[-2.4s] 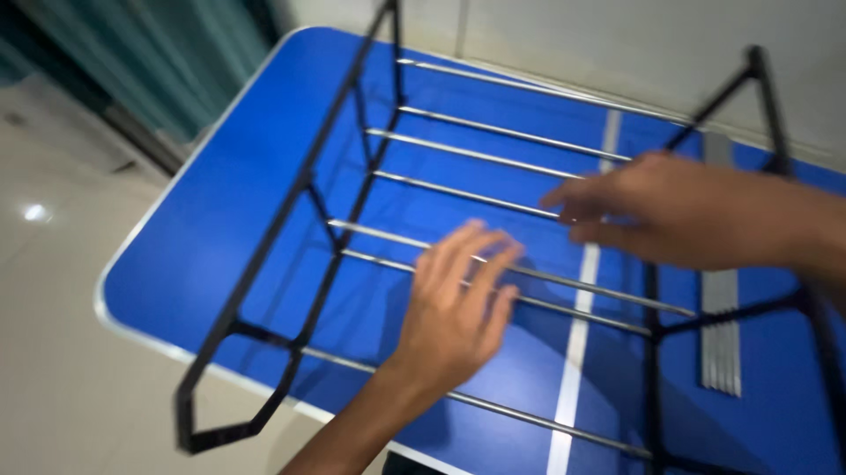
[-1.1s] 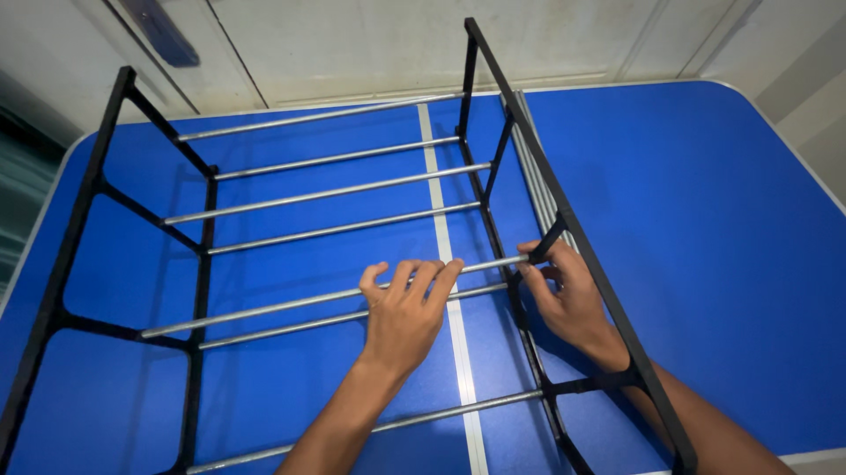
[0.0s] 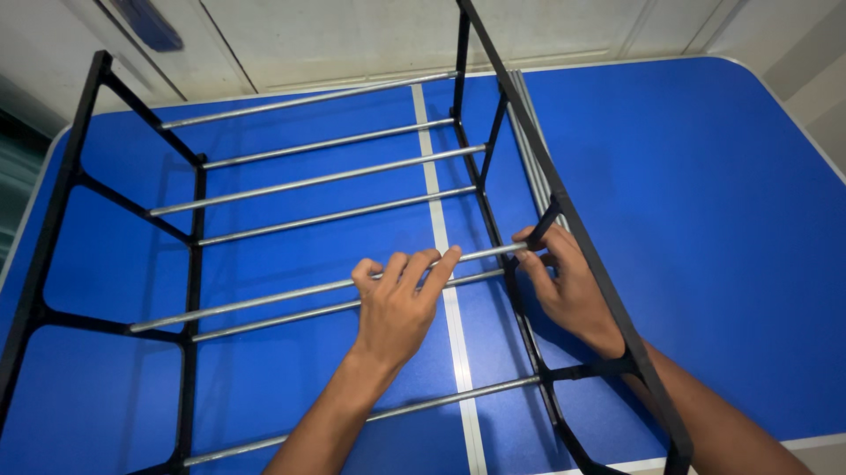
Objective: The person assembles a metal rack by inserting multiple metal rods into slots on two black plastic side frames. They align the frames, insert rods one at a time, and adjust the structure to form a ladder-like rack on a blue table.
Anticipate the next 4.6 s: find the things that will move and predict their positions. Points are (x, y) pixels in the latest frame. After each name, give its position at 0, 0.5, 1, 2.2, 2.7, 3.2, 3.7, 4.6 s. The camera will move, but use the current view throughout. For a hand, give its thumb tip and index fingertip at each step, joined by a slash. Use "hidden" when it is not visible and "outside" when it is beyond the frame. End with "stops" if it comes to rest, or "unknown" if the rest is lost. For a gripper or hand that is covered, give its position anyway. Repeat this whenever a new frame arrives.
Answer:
silver metal rod: (330, 286) (327, 287) (337, 260) (321, 259) stops
silver metal rod: hidden hidden (553, 168) (650, 74) (151, 231) (313, 333) (359, 350) (381, 346)
black plastic side frame: (537, 222) (531, 225) (330, 297) stops
left hand: (433, 273)/(453, 249) (435, 276)/(455, 247) (465, 259)/(473, 223) (501, 209)/(514, 182) (156, 247)/(159, 196) (243, 405)/(220, 381) (171, 459)/(91, 461) (169, 461)/(105, 448)
right hand: (521, 250)/(517, 233) (519, 252)/(512, 227) (553, 236)/(554, 213) (671, 197)/(663, 177) (393, 320)/(390, 297) (361, 356)/(370, 340) (406, 351)/(410, 344) (430, 345)/(429, 344)

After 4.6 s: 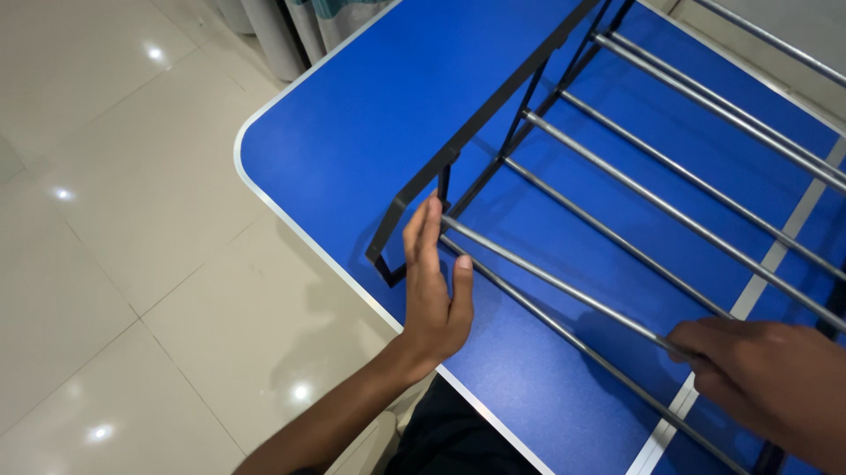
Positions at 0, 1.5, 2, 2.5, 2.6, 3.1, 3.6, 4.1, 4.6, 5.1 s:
silver metal rod: (628, 322) (632, 315) (634, 309) (627, 309) (637, 312) (669, 311) (697, 307) (697, 301) (711, 307) (714, 301)
black plastic side frame: (833, 310) (833, 310) (833, 310) (833, 310) (833, 310) (833, 310) outside outside outside outside
left hand: (464, 255)/(431, 201) (461, 250)/(428, 197) (462, 248)/(430, 194) (483, 251)/(431, 190) (521, 271)/(487, 209) (723, 409)/(790, 392) (741, 378)/(797, 380) (740, 369)/(794, 370) (745, 373)/(805, 375) (748, 369)/(812, 375)
right hand: (698, 371)/(683, 365) (700, 368)/(685, 353) (698, 360)/(691, 347) (678, 356)/(678, 342) (663, 353)/(653, 334) outside (785, 433)/(821, 416) (792, 426)/(820, 409) (795, 424)/(817, 405) (817, 422)/(823, 403)

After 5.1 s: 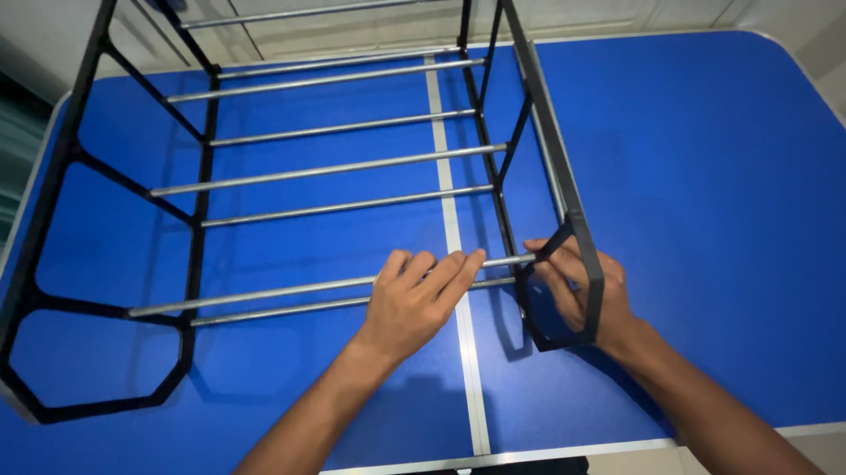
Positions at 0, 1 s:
silver metal rod: (336, 284) (394, 268)
black plastic side frame: (522, 145) (555, 119)
left hand: (455, 275)/(477, 248) (554, 249)/(566, 228)
right hand: (537, 259)/(529, 243) (606, 224)/(617, 199)

